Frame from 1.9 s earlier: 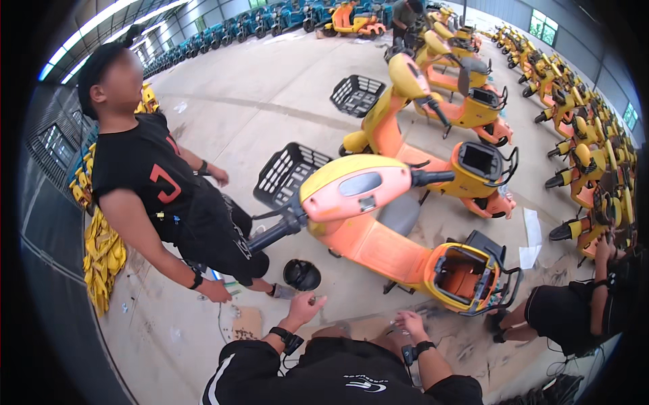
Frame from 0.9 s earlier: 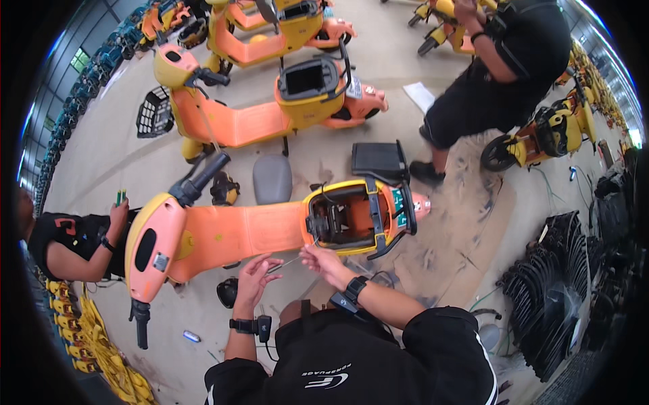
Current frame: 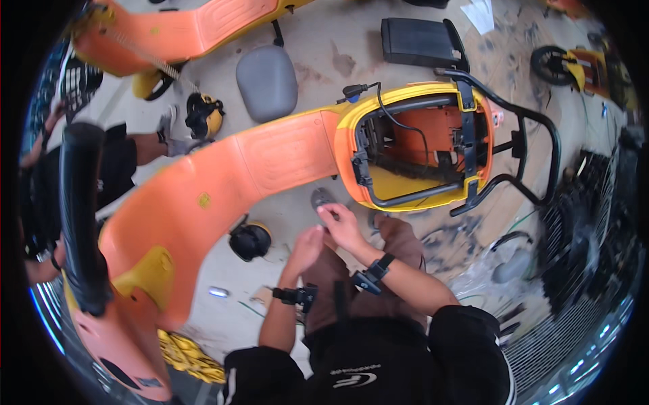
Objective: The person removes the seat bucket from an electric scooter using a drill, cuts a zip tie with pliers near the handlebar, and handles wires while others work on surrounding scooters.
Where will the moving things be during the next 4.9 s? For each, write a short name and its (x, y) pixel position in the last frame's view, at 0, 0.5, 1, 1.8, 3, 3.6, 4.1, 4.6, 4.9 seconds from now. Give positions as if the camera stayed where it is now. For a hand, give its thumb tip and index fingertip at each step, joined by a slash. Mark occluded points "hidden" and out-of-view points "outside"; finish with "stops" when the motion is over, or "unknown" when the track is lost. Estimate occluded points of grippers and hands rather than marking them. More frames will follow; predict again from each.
left hand: (324, 232)/(329, 239) (329, 203)/(330, 202) (329, 201)/(330, 199) (322, 231)/(319, 232) (494, 210)/(487, 204) (556, 145)/(550, 146) (594, 122)/(588, 119) (604, 116)/(601, 117) (617, 122)/(614, 123)
right hand: (328, 210)/(325, 210) (338, 186)/(332, 189) (333, 183)/(329, 186) (351, 224)/(346, 231) (490, 281)/(484, 281) (557, 243)/(555, 243) (576, 211)/(574, 214) (621, 165)/(620, 163) (625, 148)/(624, 146)

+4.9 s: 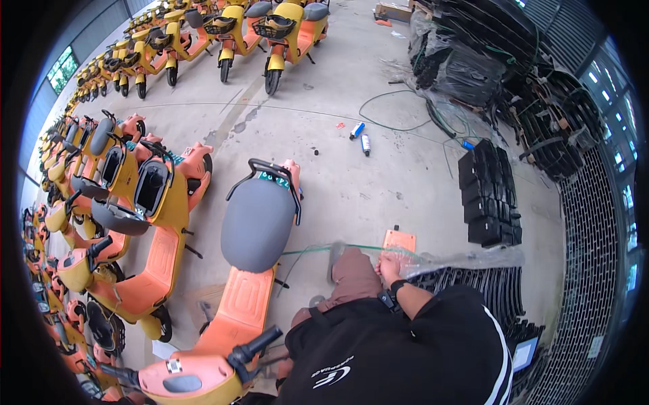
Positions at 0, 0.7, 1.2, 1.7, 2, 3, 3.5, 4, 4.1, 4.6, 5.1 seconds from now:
left hand: (295, 350)/(298, 348) (312, 179)/(313, 181) (322, 80)/(317, 81) (331, 48)/(328, 53) (340, 37)/(338, 42) (347, 9)/(347, 10) (349, 0)/(349, 2) outside outside outside outside
right hand: (384, 257)/(380, 260) (385, 131)/(382, 133) (400, 109)/(397, 111) (388, 60)/(388, 62) (384, 30)/(382, 31) (384, 10)/(383, 11) (388, 18)/(390, 19) (384, 2)/(384, 3) outside (384, 3)/(384, 4) outside

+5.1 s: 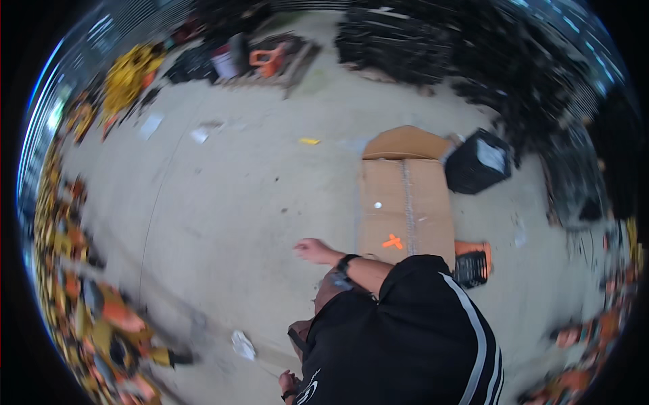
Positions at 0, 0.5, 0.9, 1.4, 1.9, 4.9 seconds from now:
left hand: (293, 373)/(295, 373) (214, 254)/(216, 249) (236, 263)/(241, 262) (214, 238)/(215, 234) (205, 283)/(208, 285) (96, 164)/(97, 164)
right hand: (305, 254)/(302, 255) (377, 332)/(377, 334) (298, 365)/(299, 366) (355, 288)/(357, 289) (291, 220)/(292, 224) (74, 108)/(72, 108)

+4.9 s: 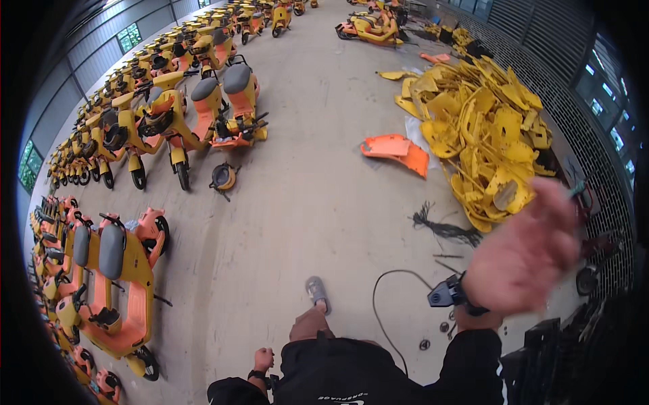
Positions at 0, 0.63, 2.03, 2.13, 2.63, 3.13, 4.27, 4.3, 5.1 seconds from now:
thin pale zip tie: hidden (288, 190) hidden hidden (291, 61) hidden hidden hidden hidden
left hand: (271, 354)/(273, 360) (282, 198)/(281, 204) (296, 76)/(296, 79) (298, 71)/(297, 73) (295, 61)/(294, 64) (298, 46)/(297, 48) (303, 32)/(302, 33) (304, 31)/(303, 33) (309, 22)/(307, 24)
right hand: (516, 283)/(517, 238) (397, 260)/(398, 264) (349, 74)/(350, 76) (341, 54)/(341, 56) (342, 61)/(343, 62) (334, 43)/(334, 45) (333, 27)/(334, 28) stops

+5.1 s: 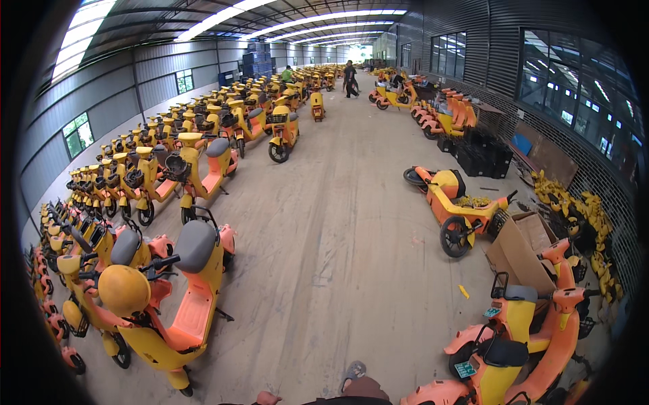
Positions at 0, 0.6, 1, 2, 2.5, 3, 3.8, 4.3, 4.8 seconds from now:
thin pale zip tie: hidden hidden (307, 242) (338, 163) hidden hidden hidden hidden hidden
left hand: (285, 403)/(279, 398) (310, 312)/(303, 314) (312, 246)/(306, 250) (339, 163)/(335, 167) (338, 143)/(338, 145) (336, 134)/(336, 136) (345, 119)/(344, 121) (344, 112)/(344, 113) (349, 107)/(349, 108)
right hand: outside (399, 270)/(397, 273) (399, 278)/(400, 281) (391, 189)/(393, 191) (379, 146)/(379, 148) (378, 144)/(379, 146) (369, 110)/(369, 111) (374, 122)/(375, 124) (373, 107)/(373, 108)

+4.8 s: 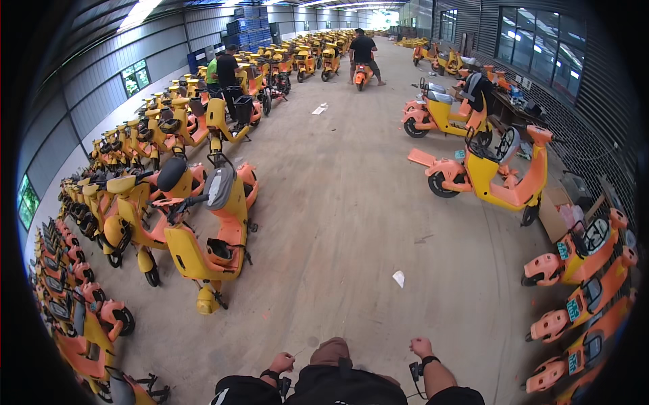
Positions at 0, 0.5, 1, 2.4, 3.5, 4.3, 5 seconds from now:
left hand: (296, 360)/(296, 362) (309, 280)/(310, 284) (330, 215)/(330, 217) (352, 120)/(350, 124) (380, 89)/(379, 89) (416, 83)/(413, 84) (442, 87)/(441, 88)
right hand: (415, 342)/(413, 345) (417, 316)/(419, 320) (413, 224)/(415, 229) (399, 116)/(398, 118) (412, 97)/(412, 98) (426, 95)/(426, 97) (459, 94)/(459, 96)

